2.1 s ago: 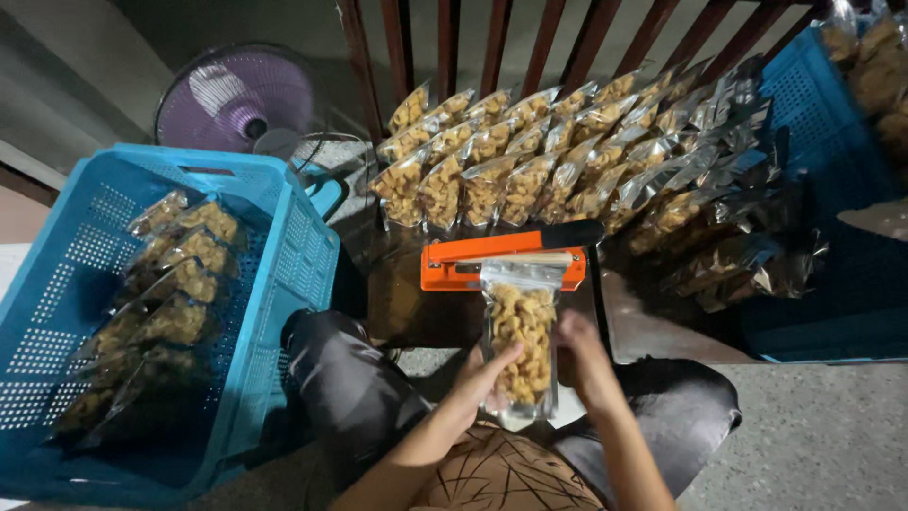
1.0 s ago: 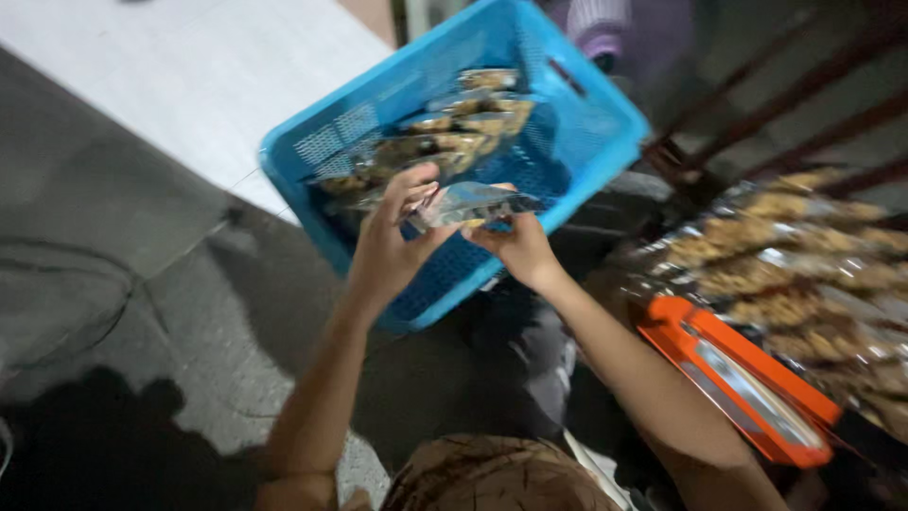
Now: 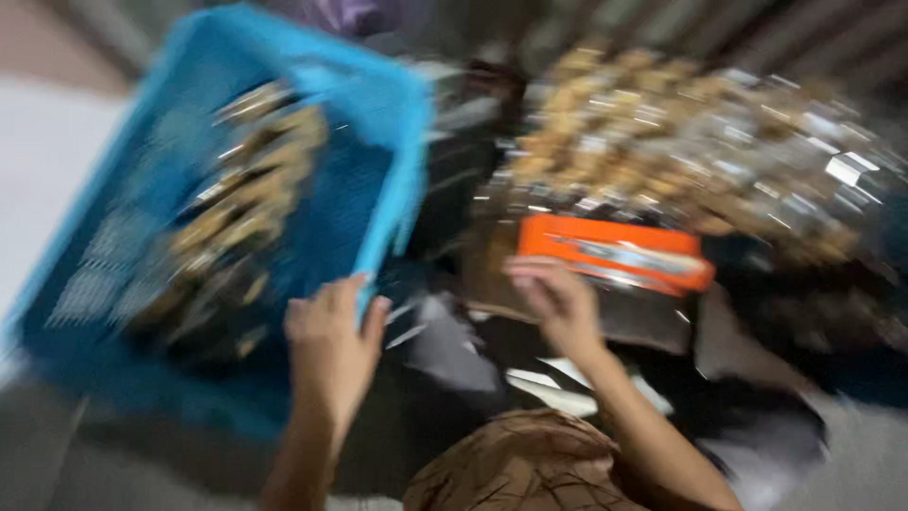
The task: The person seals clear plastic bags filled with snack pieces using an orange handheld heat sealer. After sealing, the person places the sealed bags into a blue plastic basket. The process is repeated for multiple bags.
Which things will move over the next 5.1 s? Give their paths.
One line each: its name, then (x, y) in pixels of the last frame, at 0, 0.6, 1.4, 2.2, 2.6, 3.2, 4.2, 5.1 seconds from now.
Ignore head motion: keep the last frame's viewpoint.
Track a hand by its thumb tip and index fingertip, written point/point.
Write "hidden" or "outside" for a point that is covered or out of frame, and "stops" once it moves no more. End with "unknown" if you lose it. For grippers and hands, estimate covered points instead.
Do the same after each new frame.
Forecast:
orange heat sealer: (616, 254) (616, 254) (635, 258) (610, 255) (608, 258) stops
clear bag of snacks: hidden outside (640, 327) stops
left hand: (382, 308)/(365, 284) (765, 440)/(769, 419) (649, 335)/(608, 308) (658, 326)/(611, 300) (656, 328)/(605, 299) (658, 333)/(610, 305) stops
right hand: (526, 286)/(518, 275) outside (771, 237)/(769, 240) (739, 244)/(725, 249) (733, 244)/(720, 250) (735, 248)/(719, 257) (735, 248)/(719, 260) (737, 251)/(719, 268)

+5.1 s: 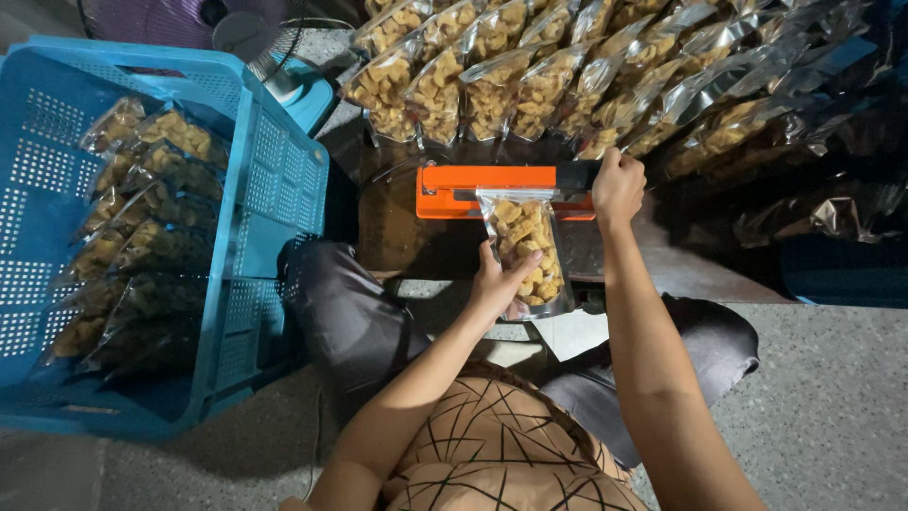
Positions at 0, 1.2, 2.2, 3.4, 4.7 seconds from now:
clear bag of snacks: (526, 251) (526, 253) (527, 254) (497, 293) (114, 355)
left hand: (537, 256)/(500, 238) (539, 256)/(499, 237) (538, 256)/(503, 236) (507, 328)/(467, 279) (131, 322)/(129, 309)
right hand: (615, 149)/(607, 172) (613, 152)/(608, 167) (617, 148)/(612, 163) (522, 310)/(525, 272) (243, 265)/(232, 259)

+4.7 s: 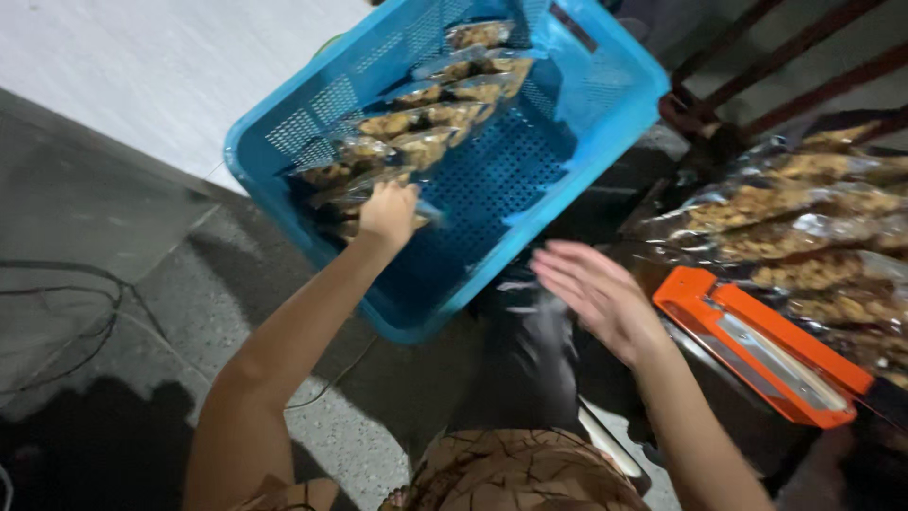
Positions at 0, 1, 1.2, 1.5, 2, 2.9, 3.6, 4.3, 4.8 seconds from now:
orange heat sealer: (759, 348) (759, 348) (759, 348) (759, 348) (760, 356) (734, 352) stops
clear bag of snacks: (386, 220) (405, 207) stops
clear bag of snacks: hidden outside outside outside (783, 452) (779, 443) (775, 446) (769, 447) (762, 443)
left hand: (407, 204)/(413, 193) outside outside outside (783, 426)/(767, 417) (779, 417)/(762, 410) (775, 416)/(750, 408) (772, 415)/(748, 409) (760, 408)/(751, 405)
right hand: (580, 271)/(557, 250) outside outside outside outside outside/(905, 428) outside outside/(898, 439) outside/(889, 437)

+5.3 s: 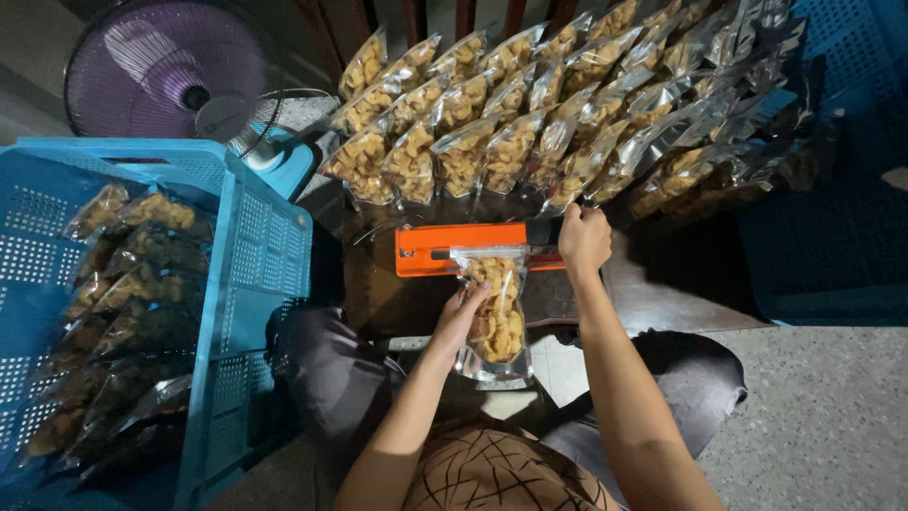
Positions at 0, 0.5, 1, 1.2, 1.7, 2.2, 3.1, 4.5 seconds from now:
clear bag of snacks: (492, 312) (493, 310) (493, 329) (490, 348) (461, 409) (240, 417) (103, 370) (145, 359)
left hand: (488, 286)/(491, 287) (488, 285)/(497, 283) (490, 305)/(492, 302) (492, 337)/(477, 321) (390, 327)/(396, 295) (234, 408)/(211, 314) (165, 341)/(151, 318) (500, 296)/(511, 294)
right hand: (574, 205)/(572, 216) (575, 203)/(577, 208) (584, 240)/(599, 222) (507, 351)/(518, 313) (493, 399)/(499, 332) (351, 406)/(333, 316) (474, 240)/(464, 231) (583, 185)/(592, 184)

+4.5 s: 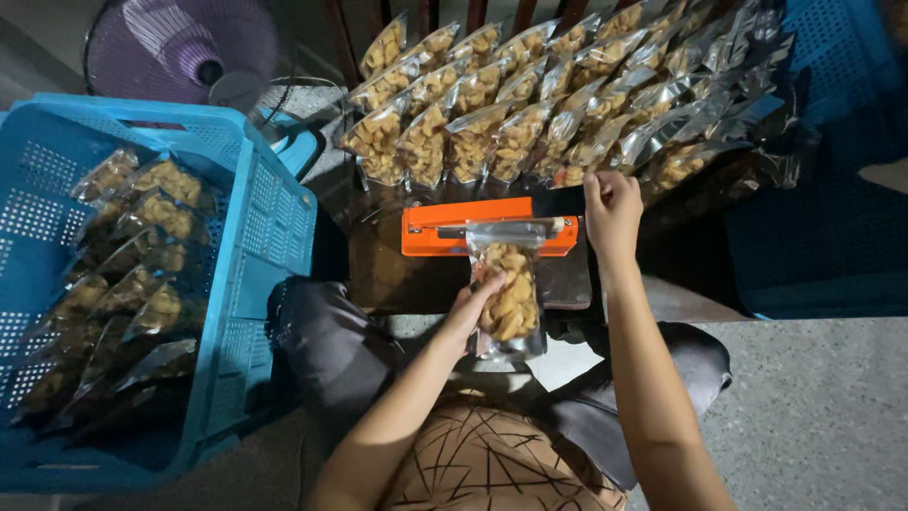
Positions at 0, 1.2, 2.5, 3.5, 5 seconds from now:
clear bag of snacks: (506, 290) (505, 290) (505, 287) (507, 288) (554, 385)
left hand: (501, 276)/(511, 276) (506, 273)/(507, 268) (506, 272)/(505, 271) (504, 269)/(505, 270) (487, 299)/(497, 262)
right hand: (587, 175)/(594, 175) (567, 190)/(568, 192) (572, 190)/(572, 199) (580, 188)/(582, 190) (579, 406)/(586, 336)

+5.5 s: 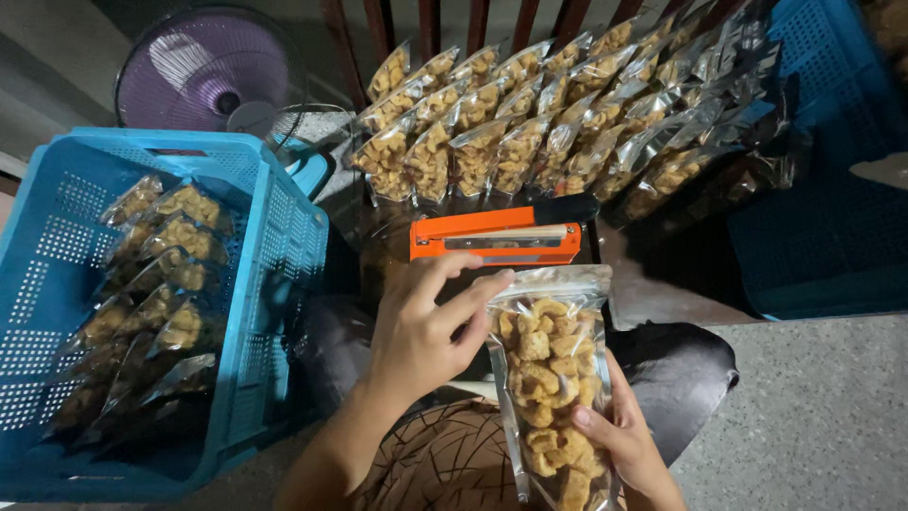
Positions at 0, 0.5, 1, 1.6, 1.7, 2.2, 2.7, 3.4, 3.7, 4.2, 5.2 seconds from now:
clear bag of snacks: (556, 387) (514, 344) (470, 337) (503, 330) (506, 333) (509, 338) (508, 337) (513, 302) stops
left hand: (483, 309)/(506, 274) (506, 336)/(489, 289) (468, 329)/(448, 306) (507, 310)/(477, 261) (509, 309)/(479, 260) (514, 312)/(485, 267) (507, 301)/(492, 293) (510, 269)/(492, 260) stops
right hand: (576, 411)/(590, 347) (545, 356)/(558, 309) (549, 196)/(558, 197) (553, 199)/(555, 198) (552, 201)/(554, 200) (558, 200)/(558, 199) (560, 200)/(560, 199) (564, 198)/(558, 199) (563, 200)/(560, 202) stops

